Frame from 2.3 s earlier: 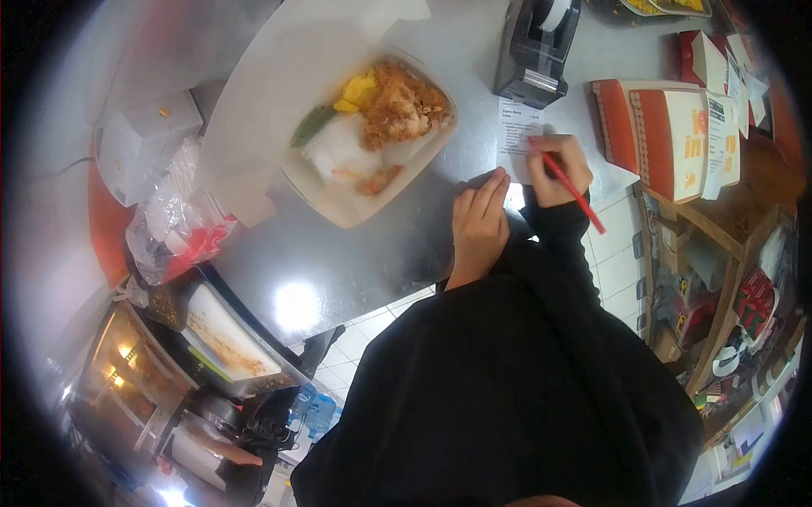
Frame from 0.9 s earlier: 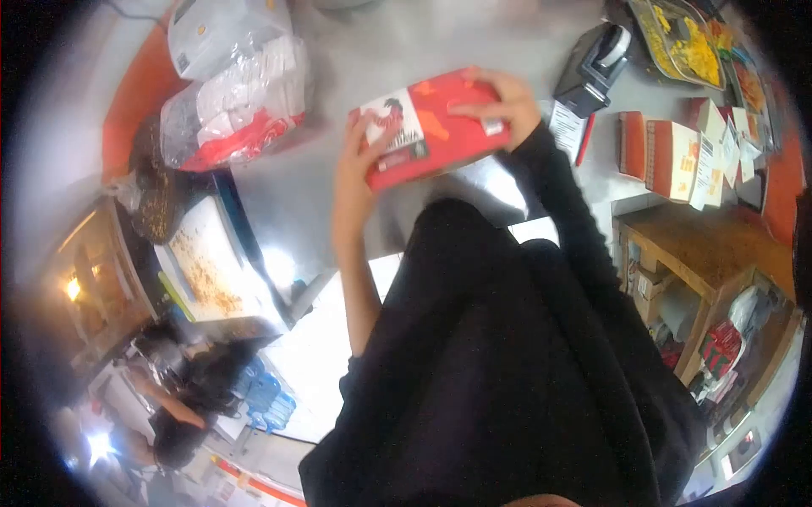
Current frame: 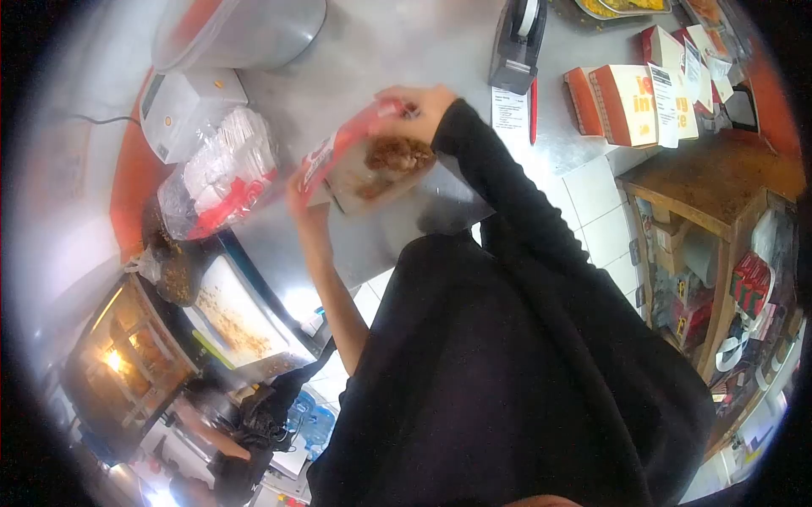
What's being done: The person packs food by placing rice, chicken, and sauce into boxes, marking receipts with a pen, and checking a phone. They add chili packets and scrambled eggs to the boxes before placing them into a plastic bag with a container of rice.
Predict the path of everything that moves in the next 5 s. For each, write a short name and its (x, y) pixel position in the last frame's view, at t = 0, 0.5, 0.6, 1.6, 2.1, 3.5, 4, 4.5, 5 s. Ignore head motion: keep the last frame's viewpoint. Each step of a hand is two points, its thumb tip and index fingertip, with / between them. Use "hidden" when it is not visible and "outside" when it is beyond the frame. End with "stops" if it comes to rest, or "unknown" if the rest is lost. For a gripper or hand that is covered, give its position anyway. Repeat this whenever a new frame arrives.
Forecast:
red takeaway box with chicken and rice: (372, 162) (368, 156) (366, 155) (373, 160) (368, 155) (367, 144) stops
short white receipt: (510, 117) (510, 117) (510, 117) (510, 117) (510, 117) (510, 117) (510, 117) (498, 112) (383, 129)
left hand: (321, 193)/(304, 166) (274, 174)/(286, 164) (285, 181)/(288, 174) (298, 182)/(305, 176) (366, 206)/(339, 181) (378, 185)/(375, 176) (453, 177)/(443, 165) (510, 111)/(498, 105) (396, 138)/(362, 113)
right hand: (381, 130)/(383, 93) (364, 113)/(371, 89) (357, 90)/(374, 84) (376, 114)/(367, 97) (421, 153)/(380, 143) (398, 173)/(393, 158) (526, 78)/(543, 68) (503, 95)/(503, 95) (510, 108)/(517, 110)

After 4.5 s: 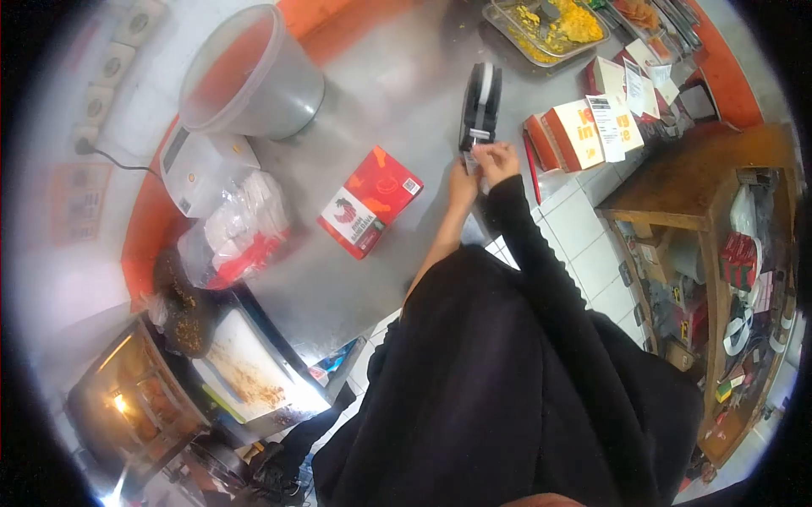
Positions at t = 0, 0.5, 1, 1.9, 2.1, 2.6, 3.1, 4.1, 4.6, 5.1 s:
red takeaway box with chicken and rice: (370, 203) (370, 203) (363, 199) (436, 232) stops
short white receipt: (472, 165) (377, 190) (355, 206) hidden hidden hidden hidden hidden hidden hidden
large clear plastic bag: hidden hidden hidden (746, 229) (746, 229) (746, 229) (747, 231) hidden (763, 346) (716, 390)
left hand: (481, 163)/(472, 160) (393, 193)/(365, 175) (365, 216)/(356, 194) (717, 297)/(720, 282) (759, 344)/(759, 350) (773, 239)/(776, 240) (754, 231)/(754, 229) (796, 274)/(794, 275) (768, 315)/(766, 310) (718, 363)/(710, 373)
right hand: (473, 150)/(474, 150) (482, 160)/(488, 161) (376, 185)/(385, 171) (661, 340)/(664, 343) (685, 338)/(685, 342) (770, 315)/(769, 322) (733, 247)/(734, 237) unknown

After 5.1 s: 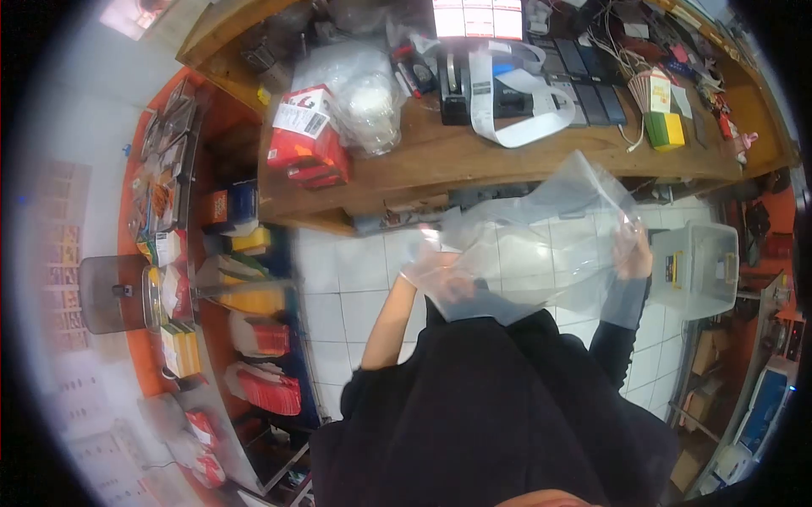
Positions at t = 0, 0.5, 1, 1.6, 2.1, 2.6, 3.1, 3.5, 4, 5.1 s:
large clear plastic bag: (527, 247) (580, 266) (593, 242) (424, 169) (456, 143) (513, 148) (519, 176) (548, 141) (562, 135) (529, 163)
long strip of printed receipts: (518, 112) (518, 112) (518, 112) (517, 113) (552, 38) (542, 60) (511, 57) (534, 55) stops
left hand: (440, 242)/(471, 257) (498, 252)/(506, 253) (522, 231)/(524, 238) (395, 206)/(394, 207) (444, 156)/(446, 162) (526, 153)/(521, 156) (527, 170)/(521, 176) (542, 128)/(544, 135) (440, 291)/(439, 297) (562, 86)/(610, 91)
right hand: (641, 230)/(633, 217) (689, 270)/(684, 255) (689, 245)/(683, 239) (492, 146)/(506, 137) (552, 73)/(561, 68) (494, 46)/(506, 39) (497, 40)/(493, 39) (556, 153)/(551, 143) (607, 63)/(621, 71) (548, 163)/(546, 161)

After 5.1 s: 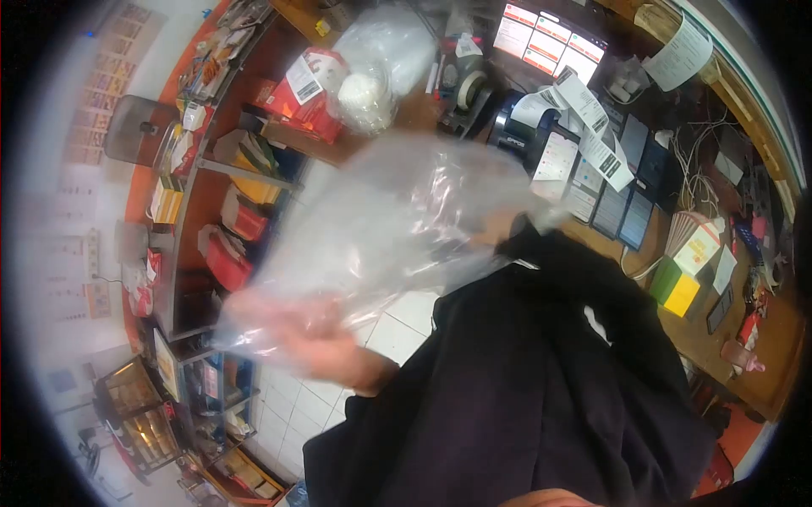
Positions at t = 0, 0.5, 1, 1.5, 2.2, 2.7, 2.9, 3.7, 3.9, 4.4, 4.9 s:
large clear plastic bag: (387, 241) (377, 281) (431, 235) (473, 187) (468, 179) stops
clear plastic container of rice: (359, 94) (359, 94) (359, 94) (359, 94) (359, 94) (381, 66) (397, 36) (390, 45) stops
white order receipt: (303, 80) (303, 80) (303, 80) (303, 80) (303, 80) (303, 80) (304, 78) (258, 92) (326, 35) (354, 34) (354, 34)
stack of red takeaway boxes: (306, 98) (306, 98) (306, 98) (306, 98) (306, 98) (306, 98) (314, 89) (313, 78) (308, 83) (319, 90) (310, 87)
left hand: (365, 205)/(384, 252) (237, 321)/(231, 304) (379, 243)/(372, 217) (433, 186)/(432, 164) (329, 121)/(320, 116) (270, 81)/(269, 80) (294, 82)/(297, 76) (287, 95)/(285, 76) (287, 94)/(283, 70) (294, 93)/(291, 86) (298, 121)/(296, 105)
right hand: (479, 240)/(485, 235) (456, 261)/(460, 252) (469, 278)/(470, 263) (544, 200)/(544, 186) (394, 82)/(408, 81) (387, 55)/(405, 53) (397, 28)/(414, 36) (248, 97)/(255, 88) (314, 50)/(306, 46) (327, 42)/(335, 17) (280, 92)/(303, 50)

